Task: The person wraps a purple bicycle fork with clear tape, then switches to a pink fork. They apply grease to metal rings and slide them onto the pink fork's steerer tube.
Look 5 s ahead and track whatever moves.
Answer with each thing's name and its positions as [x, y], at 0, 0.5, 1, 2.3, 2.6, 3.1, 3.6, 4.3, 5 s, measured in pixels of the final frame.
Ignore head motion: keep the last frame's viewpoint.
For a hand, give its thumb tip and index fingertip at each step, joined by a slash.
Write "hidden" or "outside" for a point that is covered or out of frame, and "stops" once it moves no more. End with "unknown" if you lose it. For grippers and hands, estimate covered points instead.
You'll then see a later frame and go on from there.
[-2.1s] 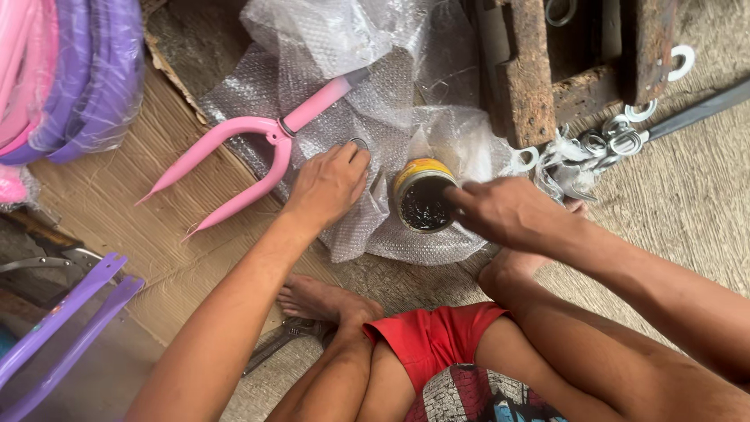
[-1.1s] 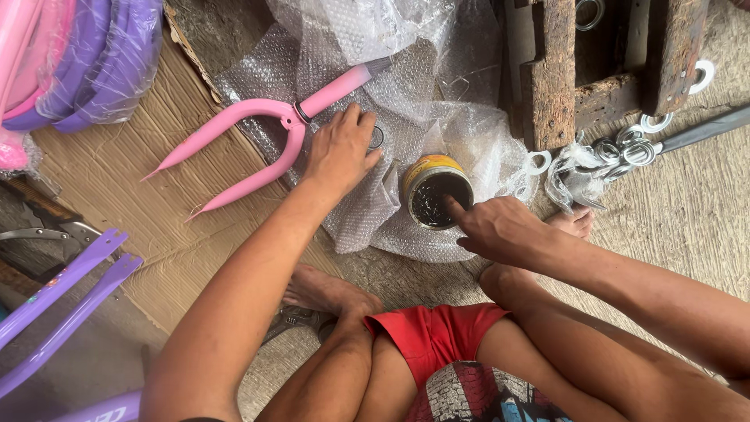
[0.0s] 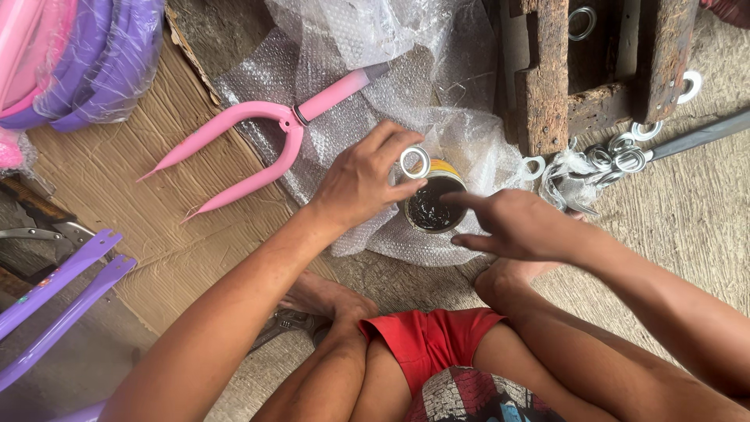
silver metal headset cup ring: [414, 163] [440, 168] [440, 154] [455, 168] [454, 171] [455, 175] [452, 169] [449, 160] [430, 152]
left hand: [423, 185]/[419, 136] [444, 191]/[450, 122] [441, 173]/[455, 111] [466, 182]/[485, 107] [466, 182]/[484, 112] [468, 180]/[490, 118] [458, 159]/[492, 130] [459, 175]/[475, 119] [435, 179]/[426, 130]
right hand: [462, 243]/[442, 195] [497, 208]/[467, 165] [522, 223]/[487, 184] [486, 210]/[470, 155] [479, 211]/[469, 158] [474, 222]/[466, 159] [476, 239]/[463, 178] [557, 152]/[486, 148] [455, 263]/[438, 215]

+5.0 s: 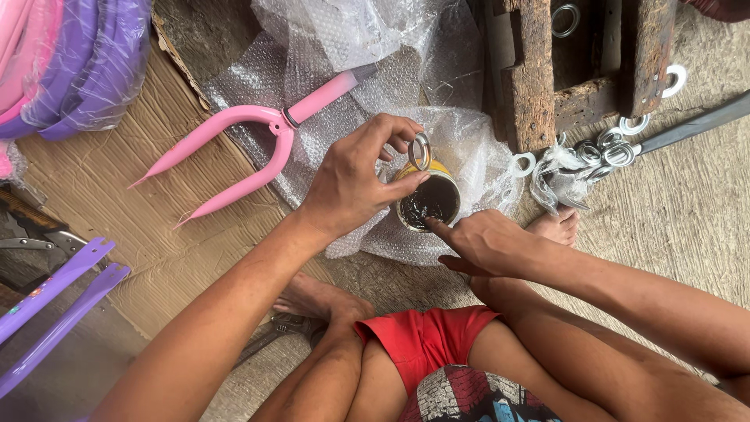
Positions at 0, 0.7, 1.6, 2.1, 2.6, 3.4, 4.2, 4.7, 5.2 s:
silver metal headset cup ring: [420, 151] [427, 142] [441, 178] [456, 185] [458, 182] [453, 180] [417, 145] [419, 158] [428, 172]
left hand: [426, 178]/[415, 130] [420, 154]/[432, 132] [432, 196]/[446, 160] [445, 199]/[460, 169] [449, 199]/[464, 169] [455, 209]/[460, 156] [406, 152]/[427, 129] [400, 141]/[436, 153] [413, 148]/[438, 183]
right hand: [450, 261]/[431, 214] [445, 237]/[428, 208] [539, 230]/[501, 175] [502, 221]/[471, 166] [492, 223]/[464, 168] [488, 231]/[464, 175] [446, 249]/[425, 210] [442, 241]/[433, 218] [485, 223]/[454, 181]

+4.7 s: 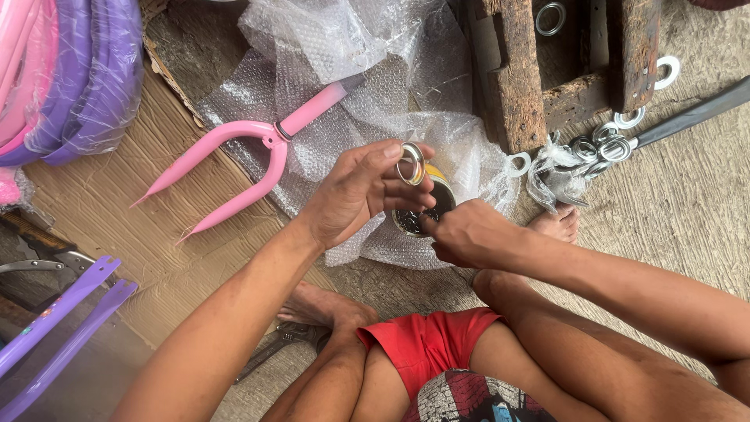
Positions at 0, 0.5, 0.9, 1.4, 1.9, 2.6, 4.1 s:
silver metal headset cup ring: [410, 164] [421, 177] [429, 182] [438, 184] [444, 179] [438, 181] [413, 170]
left hand: [389, 149]/[427, 158] [404, 154]/[433, 187] [416, 160]/[442, 191] [425, 161]/[445, 184] [432, 174]/[450, 174] [421, 169]/[447, 175] [394, 171]/[421, 148]
right hand: [442, 244]/[432, 221] [480, 226]/[447, 185] [474, 214]/[444, 169] [465, 220]/[444, 173] [484, 208]/[464, 190] [474, 211]/[441, 168] [477, 218]/[464, 172]

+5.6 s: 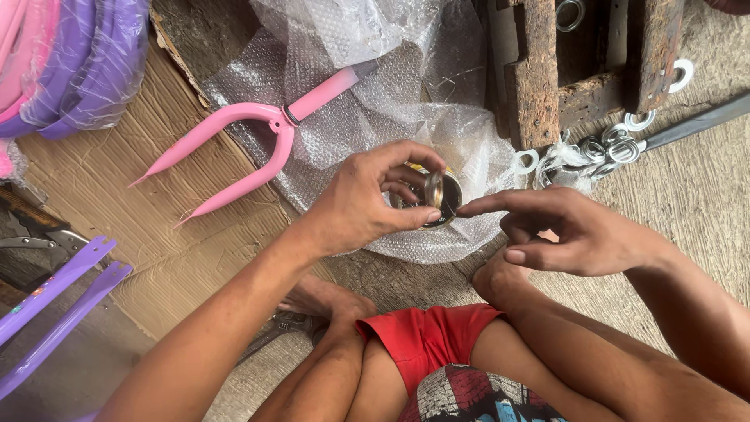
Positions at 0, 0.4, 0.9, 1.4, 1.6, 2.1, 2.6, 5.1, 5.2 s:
silver metal headset cup ring: [435, 195] [452, 202] [459, 210] [462, 213] [461, 219] [464, 236] [468, 260] [293, 179] [294, 184]
left hand: [438, 217]/[444, 168] [454, 235]/[457, 163] [454, 245]/[454, 171] [454, 249]/[456, 170] [450, 256]/[457, 173] [454, 273]/[466, 179] [456, 296]/[476, 191] [306, 203]/[271, 145] [306, 211]/[273, 154]
right hand: [510, 259]/[467, 210] [523, 262]/[473, 208] [510, 276]/[458, 212] [505, 286]/[453, 219] [509, 290]/[453, 227] [518, 295]/[461, 249] [529, 308]/[476, 281] [702, 52]/[732, 51] [696, 68]/[704, 76]

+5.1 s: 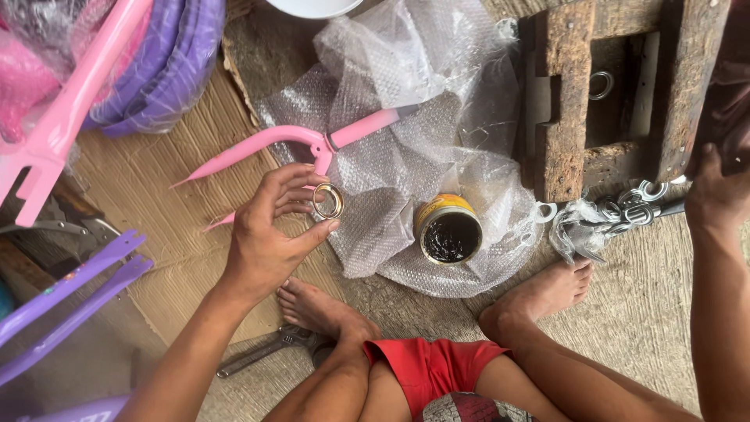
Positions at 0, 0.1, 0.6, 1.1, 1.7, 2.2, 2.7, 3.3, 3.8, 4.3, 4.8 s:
silver metal headset cup ring: [327, 202] [327, 207] [329, 208] [322, 223] [329, 224] [321, 218] [325, 222] [317, 230] [314, 225] [323, 219] [359, 213]
thin ball bearing ring: hidden hidden hidden hidden hidden hidden hidden [501, 68] [501, 68] [513, 71] [479, 139]
left hand: [336, 226]/[313, 169] [334, 233]/[312, 177] [339, 228]/[306, 175] [332, 242]/[302, 191] [336, 241]/[317, 196] [326, 236]/[306, 192] [331, 239]/[311, 194] [327, 245]/[302, 199] [325, 242]/[299, 196] [333, 237]/[304, 190] [369, 236]/[338, 180]
right hand: [719, 131]/[746, 134] [711, 144]/[719, 153] [648, 186]/[693, 131] [557, 150]/[610, 81] [672, 166]/[748, 123] [699, 159]/outside [734, 108]/outside [546, 142]/[602, 69] [477, 109]/[478, 74] [502, 68]/[510, 69] [492, 142]/[488, 136]

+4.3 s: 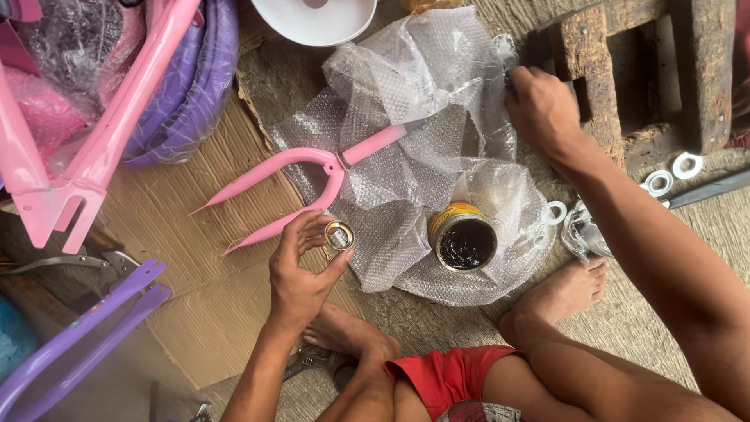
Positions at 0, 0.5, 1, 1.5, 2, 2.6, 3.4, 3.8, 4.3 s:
silver metal headset cup ring: [339, 236] [375, 226] [425, 239] [430, 243] [437, 247] [436, 244] [344, 203] [354, 202] [370, 206]
thin ball bearing ring: [511, 82] [486, 147] [454, 210] [462, 212] [452, 243] [452, 238] [431, 135] [435, 126] [435, 128]
left hand: [349, 252]/[319, 208] [386, 248]/[353, 195] [435, 266]/[404, 199] [440, 272]/[409, 203] [449, 277]/[422, 212] [441, 264]/[419, 208] [360, 213]/[324, 172] [369, 216]/[333, 174] [383, 221]/[350, 178]
right hand: [500, 80]/[508, 80] [498, 149]/[494, 144] [482, 223]/[475, 213] [484, 236]/[483, 215] [471, 275]/[465, 254] [472, 265]/[473, 248] [431, 122]/[427, 127] [433, 140]/[435, 137] [430, 136]/[432, 110]

